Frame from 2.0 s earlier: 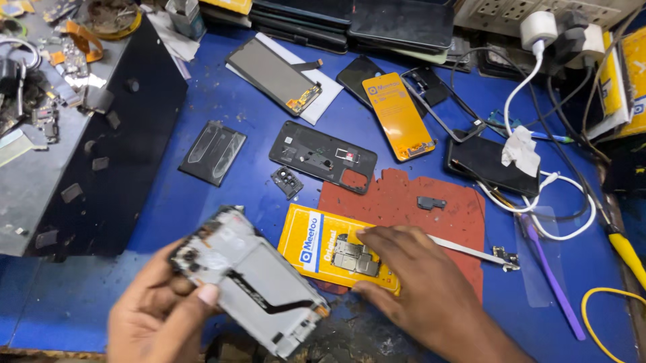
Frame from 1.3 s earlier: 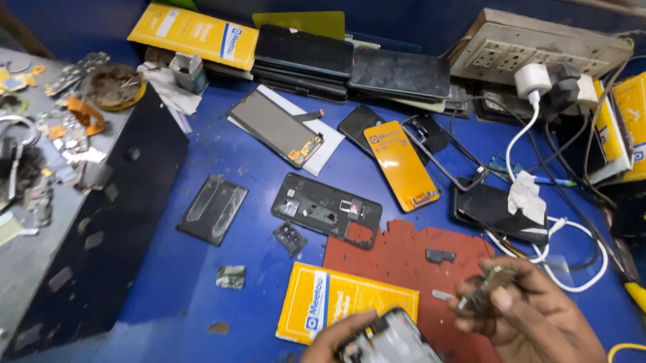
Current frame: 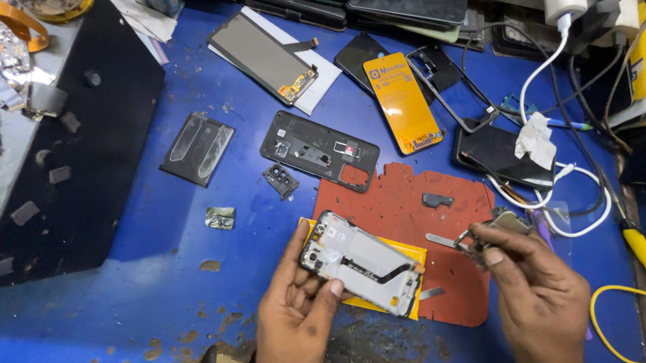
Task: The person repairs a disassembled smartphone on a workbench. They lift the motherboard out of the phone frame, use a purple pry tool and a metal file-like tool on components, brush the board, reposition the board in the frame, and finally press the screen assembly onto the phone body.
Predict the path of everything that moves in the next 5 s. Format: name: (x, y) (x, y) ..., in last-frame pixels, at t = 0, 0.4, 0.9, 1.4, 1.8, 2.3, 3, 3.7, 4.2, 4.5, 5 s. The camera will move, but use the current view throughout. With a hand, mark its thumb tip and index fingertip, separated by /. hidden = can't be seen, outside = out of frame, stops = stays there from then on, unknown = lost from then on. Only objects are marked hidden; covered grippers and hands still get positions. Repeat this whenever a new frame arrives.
phone motherboard: (495, 234) (479, 247) (378, 274) (356, 265) (360, 270) (376, 257) (368, 270) (327, 285) (359, 291) (355, 294) (358, 296)
purple toothbrush: (543, 230) (543, 230) (543, 230) (543, 230) (543, 230) (543, 230) (543, 230) (563, 247) (410, 291) (387, 289) (388, 288)
left hand: (337, 283)/(304, 226) (307, 302)/(293, 248) (352, 298)/(356, 253) (336, 281)/(346, 249) (334, 283)/(349, 259) (281, 272)/(288, 260) (339, 286)/(347, 272) (331, 293)/(325, 270) (366, 299)/(357, 273) (363, 304)/(361, 279) (368, 305)/(363, 286)
right hand: (485, 252)/(487, 227) (479, 262)/(496, 219) (394, 290)/(390, 247) (366, 316)/(374, 266) (362, 316)/(367, 272) (378, 288)/(390, 250) (366, 306)/(384, 272) (552, 256)/(563, 227) (434, 306)/(429, 286) (392, 302)/(395, 284) (399, 305)/(401, 288)

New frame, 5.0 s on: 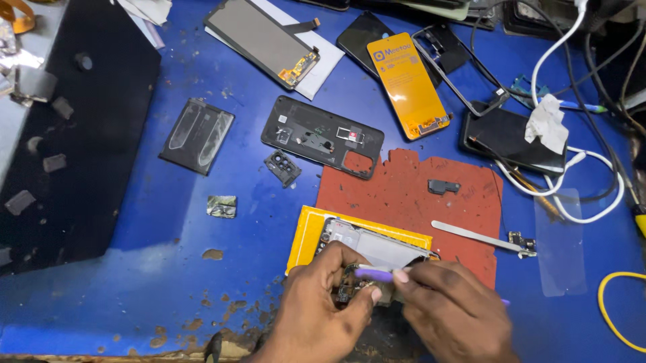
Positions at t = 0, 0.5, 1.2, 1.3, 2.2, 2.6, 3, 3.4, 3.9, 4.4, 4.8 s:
purple toothbrush: (392, 276) (392, 278) (391, 281) (401, 283) (401, 281) (402, 282) (400, 282) (391, 278) (486, 264) (465, 268) (415, 279)
left hand: (371, 293)/(367, 275) (374, 296)/(374, 273) (377, 300)/(373, 277) (375, 298)/(371, 276) (377, 294)/(373, 275) (376, 296)/(373, 275) (378, 294)/(376, 274) (380, 296)/(375, 278) (372, 287)/(363, 262) (373, 289)/(365, 261) (374, 295)/(370, 269)
right hand: (404, 294)/(405, 276) (402, 293)/(410, 281) (406, 299)/(409, 281) (408, 295)/(412, 281) (411, 291)/(412, 279) (408, 297)/(409, 278) (406, 292)/(409, 278) (408, 296)/(412, 282) (494, 271)/(503, 264) (476, 274)/(484, 263) (429, 285)/(437, 273)

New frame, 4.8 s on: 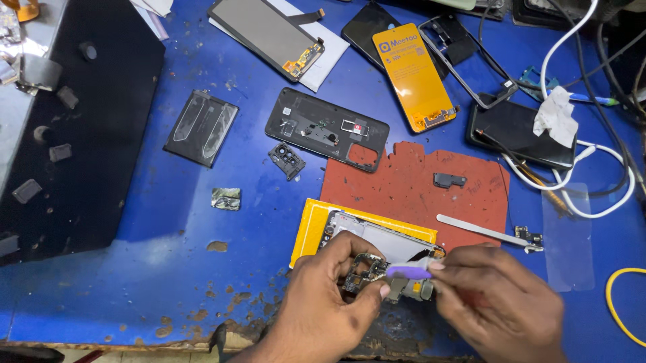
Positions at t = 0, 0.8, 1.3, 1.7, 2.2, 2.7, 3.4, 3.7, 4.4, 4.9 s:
phone motherboard: (373, 278) (372, 268) (371, 287) (370, 296) (373, 298) (380, 308) (388, 317) stops
purple toothbrush: (422, 272) (497, 228) (486, 227) (460, 237) (455, 242) (395, 276) (411, 283) (418, 283) (405, 286) (409, 291)
left hand: (380, 288)/(376, 262) (370, 281)/(369, 249) (373, 295)/(363, 256) (369, 297)/(371, 267) (372, 300)/(376, 270) (383, 309)/(382, 286) (388, 314)/(390, 293) stops
right hand: (436, 279)/(444, 266) (500, 228)/(508, 222) (496, 234)/(505, 223) (471, 243)/(476, 231) (468, 248)/(472, 235) (406, 282)/(413, 273) (425, 284)/(430, 278) (422, 293)/(426, 281) (426, 298)/(425, 282) (430, 293)/(433, 283)

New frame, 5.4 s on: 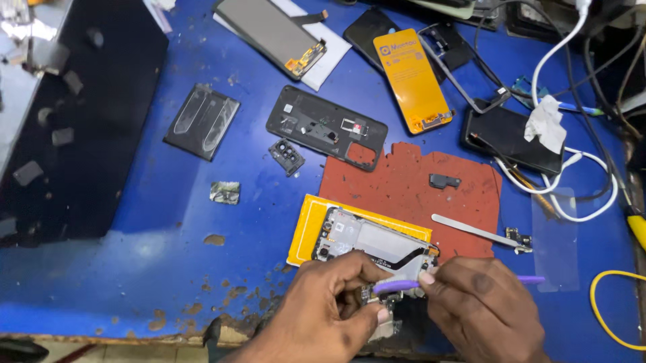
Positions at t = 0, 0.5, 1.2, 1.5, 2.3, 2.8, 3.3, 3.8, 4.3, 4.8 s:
phone motherboard: (382, 311) (377, 307) (383, 311) (376, 302) (371, 286) (374, 284) (374, 272) (377, 276) (387, 273) (382, 285)
purple toothbrush: (416, 284) (403, 281) (398, 286) (416, 275) (482, 259) (483, 243) (488, 236) (495, 239) (509, 256) (509, 256)
left hand: (379, 314)/(383, 293) (377, 306)/(382, 284) (378, 310)/(383, 287) (375, 306)/(380, 283) (374, 289)/(373, 261) (362, 271)/(371, 251) (366, 277)/(369, 242) (357, 273)/(368, 239) (341, 261)/(352, 252) (345, 270)/(352, 263)
right hand: (422, 287)/(423, 275) (417, 293)/(418, 280) (419, 288)/(425, 278) (416, 282)/(423, 274) (491, 254)/(505, 254) (495, 249)/(509, 252) (498, 245)/(511, 244) (497, 246)/(504, 231) (411, 289)/(421, 258) (398, 303)/(421, 270)

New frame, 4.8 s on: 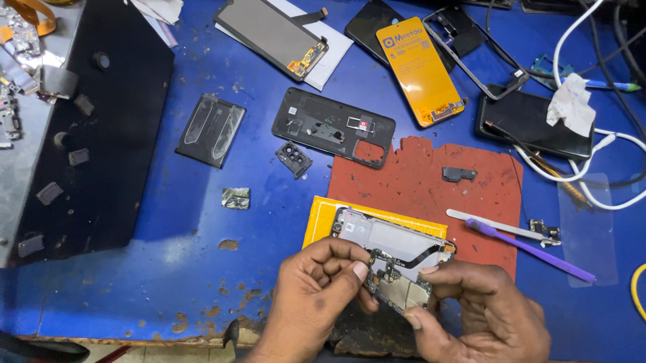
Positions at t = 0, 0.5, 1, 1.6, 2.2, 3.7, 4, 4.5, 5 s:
phone motherboard: (398, 284) (395, 285) (400, 274) (390, 270) (395, 267) (413, 238) (407, 239) (396, 240) (399, 239)
left hand: (360, 270)/(366, 262) (359, 270)/(366, 262) (357, 271)/(362, 261) (363, 282)/(364, 271) (358, 282)/(364, 268) (341, 272)/(344, 231) (337, 285)/(344, 262) (331, 281)/(342, 257) (339, 276)/(351, 239)
right hand: (414, 303)/(437, 268) (411, 302)/(437, 269) (426, 287)/(446, 253) (409, 271)/(413, 236) (422, 267)/(435, 236) (447, 225)/(438, 206) (435, 228)/(427, 210) (423, 230)/(415, 213) (427, 231)/(419, 212)

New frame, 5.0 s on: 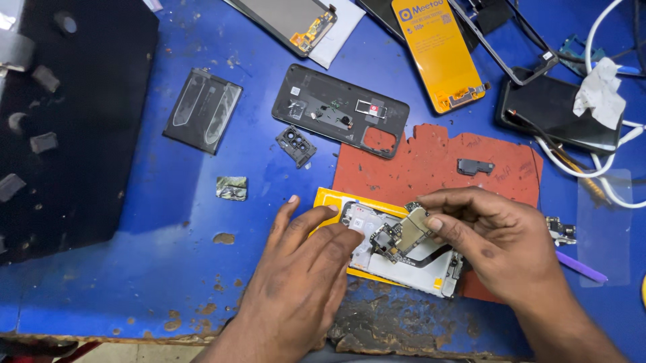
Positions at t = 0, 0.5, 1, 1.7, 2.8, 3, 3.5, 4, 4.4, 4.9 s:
phone motherboard: (405, 232) (363, 248) (364, 235) (363, 229) (368, 231) (369, 232) (368, 235) (370, 238) (366, 234) (364, 230)
left hand: (342, 271)/(357, 235) (316, 262)/(327, 237) (324, 262)/(339, 225) (331, 260)/(343, 222) (341, 267)/(348, 235) (339, 265)/(344, 235) (339, 266)/(346, 237) (337, 265)/(347, 237) (336, 266)/(346, 238) (342, 266)/(346, 235)
right hand: (435, 224)/(427, 204) (390, 236)/(379, 216) (392, 219)/(380, 203) (383, 209)/(375, 191) (388, 217)/(378, 200) (388, 220)/(380, 203) (385, 222)/(381, 203) (392, 226)/(389, 208) (387, 223)/(383, 203) (384, 217)/(377, 199)

